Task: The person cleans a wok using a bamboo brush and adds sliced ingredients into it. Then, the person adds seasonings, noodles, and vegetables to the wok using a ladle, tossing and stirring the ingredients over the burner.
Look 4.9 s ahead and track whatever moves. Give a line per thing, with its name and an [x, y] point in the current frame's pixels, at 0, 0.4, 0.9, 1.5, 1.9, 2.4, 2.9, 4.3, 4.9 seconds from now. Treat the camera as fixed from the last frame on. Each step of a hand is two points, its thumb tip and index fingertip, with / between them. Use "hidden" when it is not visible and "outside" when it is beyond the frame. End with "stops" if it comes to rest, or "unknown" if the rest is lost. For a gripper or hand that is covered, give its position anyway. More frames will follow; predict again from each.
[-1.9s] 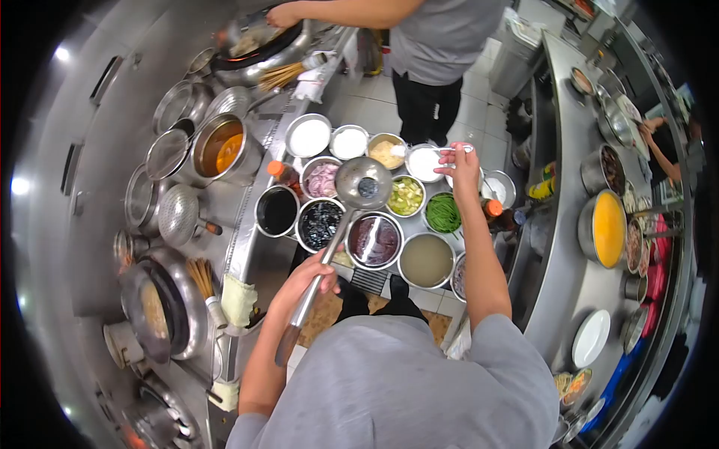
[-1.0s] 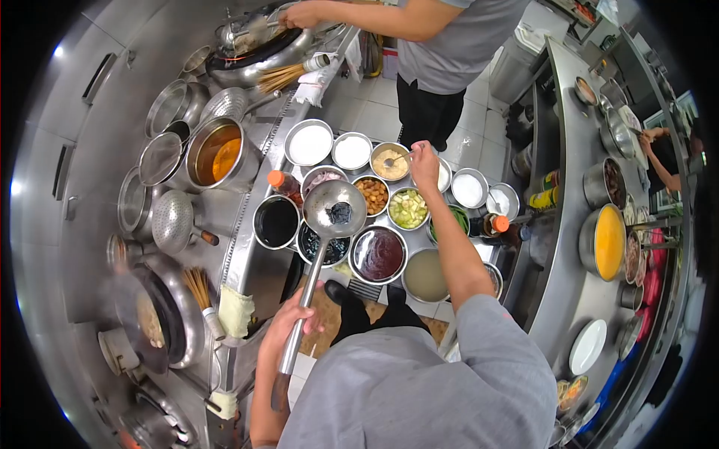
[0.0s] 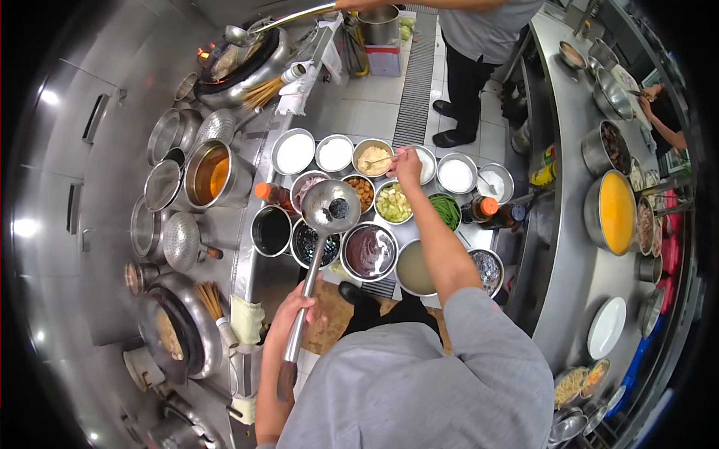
long steel ladle: [317, 258] [326, 256] [320, 261] [315, 265] [314, 268] [313, 265] [313, 256] hidden [165, 345]
left hand: [311, 298]/[321, 274] [325, 280]/[335, 262] [319, 297]/[331, 274] [313, 302]/[325, 279] [313, 304]/[325, 280] [311, 302]/[323, 280] [311, 285]/[322, 265] [185, 400]/[198, 391] outside/[231, 443]
right hand: [400, 147]/[396, 148] [399, 136]/[393, 138] [351, 126]/[350, 124] [343, 119]/[344, 120] [348, 123]/[350, 122] [347, 126]/[348, 125] [371, 123]/[368, 124] [215, 448]/[213, 448] [193, 357]/[180, 342]

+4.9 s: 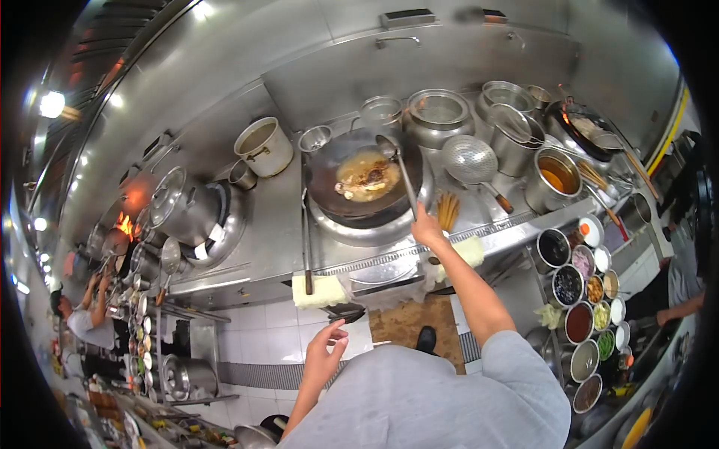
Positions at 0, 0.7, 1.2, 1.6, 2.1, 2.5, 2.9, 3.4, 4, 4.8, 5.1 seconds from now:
long steel ladle: [404, 180] [344, 189] [358, 209] [373, 182] [349, 200] [365, 172] [347, 202] [355, 214] [461, 190] [489, 207] [489, 207]
left hand: [348, 337]/[346, 319] [308, 308]/[312, 297] [287, 305]/[294, 296] [288, 322]/[294, 312] [276, 306]/[280, 296] [284, 307]/[289, 297] [287, 304]/[291, 295] [295, 297]/[301, 288] [348, 304]/[355, 295] [407, 374]/[417, 371] [411, 445]/[431, 445]
right hand: [413, 221]/[419, 199] [374, 242]/[369, 219] [377, 256]/[377, 230] [372, 222]/[386, 203] [352, 219]/[353, 224] [374, 208]/[372, 186] [376, 249]/[366, 223] [383, 267]/[385, 240] [456, 239]/[468, 216] [467, 384]/[478, 372] outside

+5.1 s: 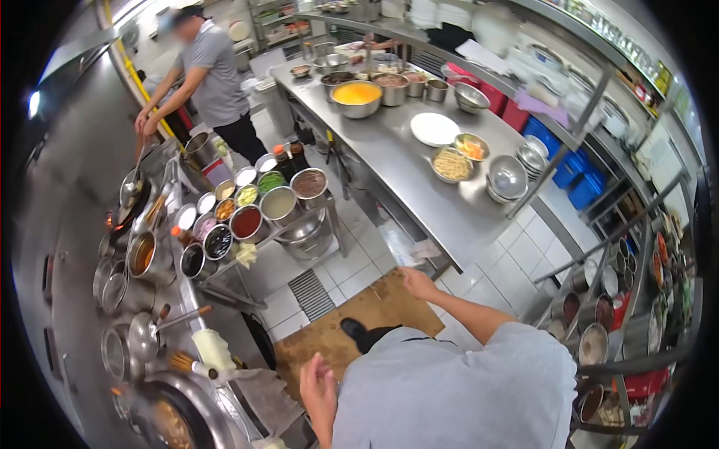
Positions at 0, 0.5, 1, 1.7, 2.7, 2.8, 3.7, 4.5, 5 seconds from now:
steel noodle bowl: [452, 166] [452, 166] [445, 170] [228, 349] [129, 378] [140, 364] [448, 184] [505, 179] [505, 179]
small steel vegetable bowl: [471, 148] [471, 148] [471, 148] [471, 148] [471, 148] [471, 148] [471, 148] [469, 146] [405, 196]
left hand: [330, 372]/[320, 355] [368, 326]/[364, 312] [368, 314]/[360, 303] outside outside outside [363, 345]/[357, 330] [396, 265]/[390, 256] [370, 300]/[360, 293]
right hand: [405, 280]/[400, 267] [447, 195]/[451, 190] [443, 181]/[439, 179] [243, 344]/[238, 342] [136, 372]/[129, 361] [150, 359]/[149, 355] [454, 198]/[453, 195] [465, 155]/[465, 150] [409, 214]/[405, 210]

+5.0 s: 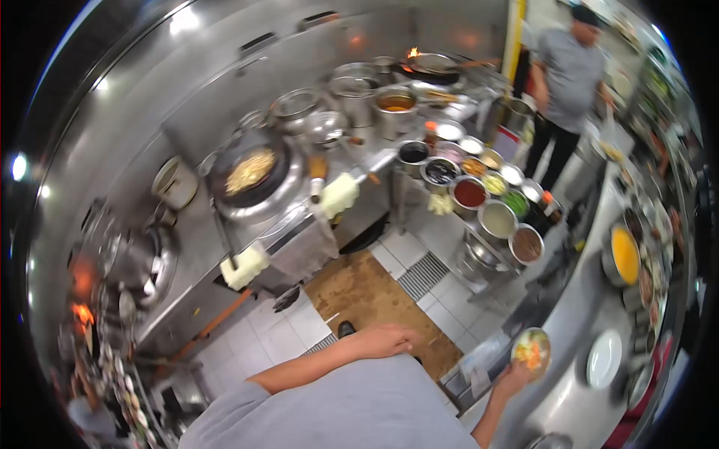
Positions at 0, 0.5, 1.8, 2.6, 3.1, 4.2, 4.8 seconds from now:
small steel vegetable bowl: [530, 354] [243, 204] [410, 224] outside stops
left hand: [410, 344]/[417, 333] [298, 292]/[306, 280] [314, 287]/[326, 280] [421, 328]/[433, 320] [287, 271]/[288, 270] [349, 336]/[352, 331] [351, 337]/[358, 333]
right hand: [512, 363]/[515, 358] [262, 218]/[261, 210] [419, 238]/[419, 237] [493, 352]/[507, 340] [367, 295]/[372, 280] [482, 387]/[499, 394] [505, 395]/[511, 403]

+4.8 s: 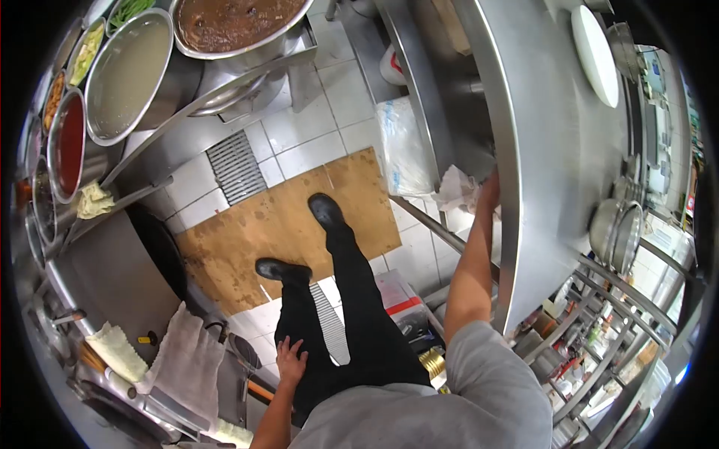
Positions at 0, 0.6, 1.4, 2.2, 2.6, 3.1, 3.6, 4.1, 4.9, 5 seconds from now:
steel mug with black handle: hidden hidden [237, 437] outside hidden hidden hidden hidden hidden hidden
round mug lid with black knob: hidden hidden outside outside outside [329, 405] [307, 412] [307, 414] stops
left hand: [305, 351]/[299, 337] [281, 348]/[276, 338] outside outside outside [315, 411]/[319, 400] [299, 415]/[296, 408] [298, 418]/[296, 409] stops
right hand: [487, 169]/[500, 167] [481, 164]/[478, 165] [241, 402]/[243, 388] outside unknown

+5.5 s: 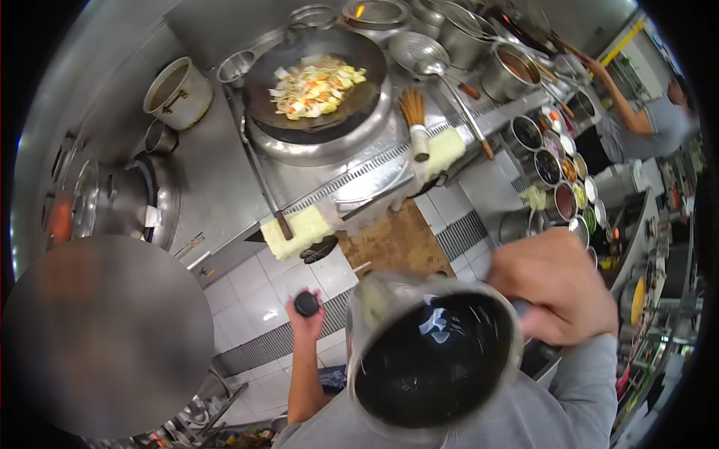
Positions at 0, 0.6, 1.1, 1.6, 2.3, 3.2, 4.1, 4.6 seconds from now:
steel mug with black handle: [433, 354] [544, 300] [534, 320] [525, 351] hidden hidden hidden hidden
round mug lid with black knob: [306, 304] [548, 296] [535, 322] [527, 351] hidden hidden hidden hidden
left hand: [289, 296]/[305, 288] [546, 309]/[559, 290] [551, 330]/[562, 318] [415, 293]/[408, 284] [395, 277]/[393, 269] unknown
right hand: [485, 342]/[503, 298] [542, 310]/[541, 311] [530, 330]/[526, 330] [527, 351]/[521, 350] [495, 259]/[496, 254] [592, 215]/[593, 211] stops

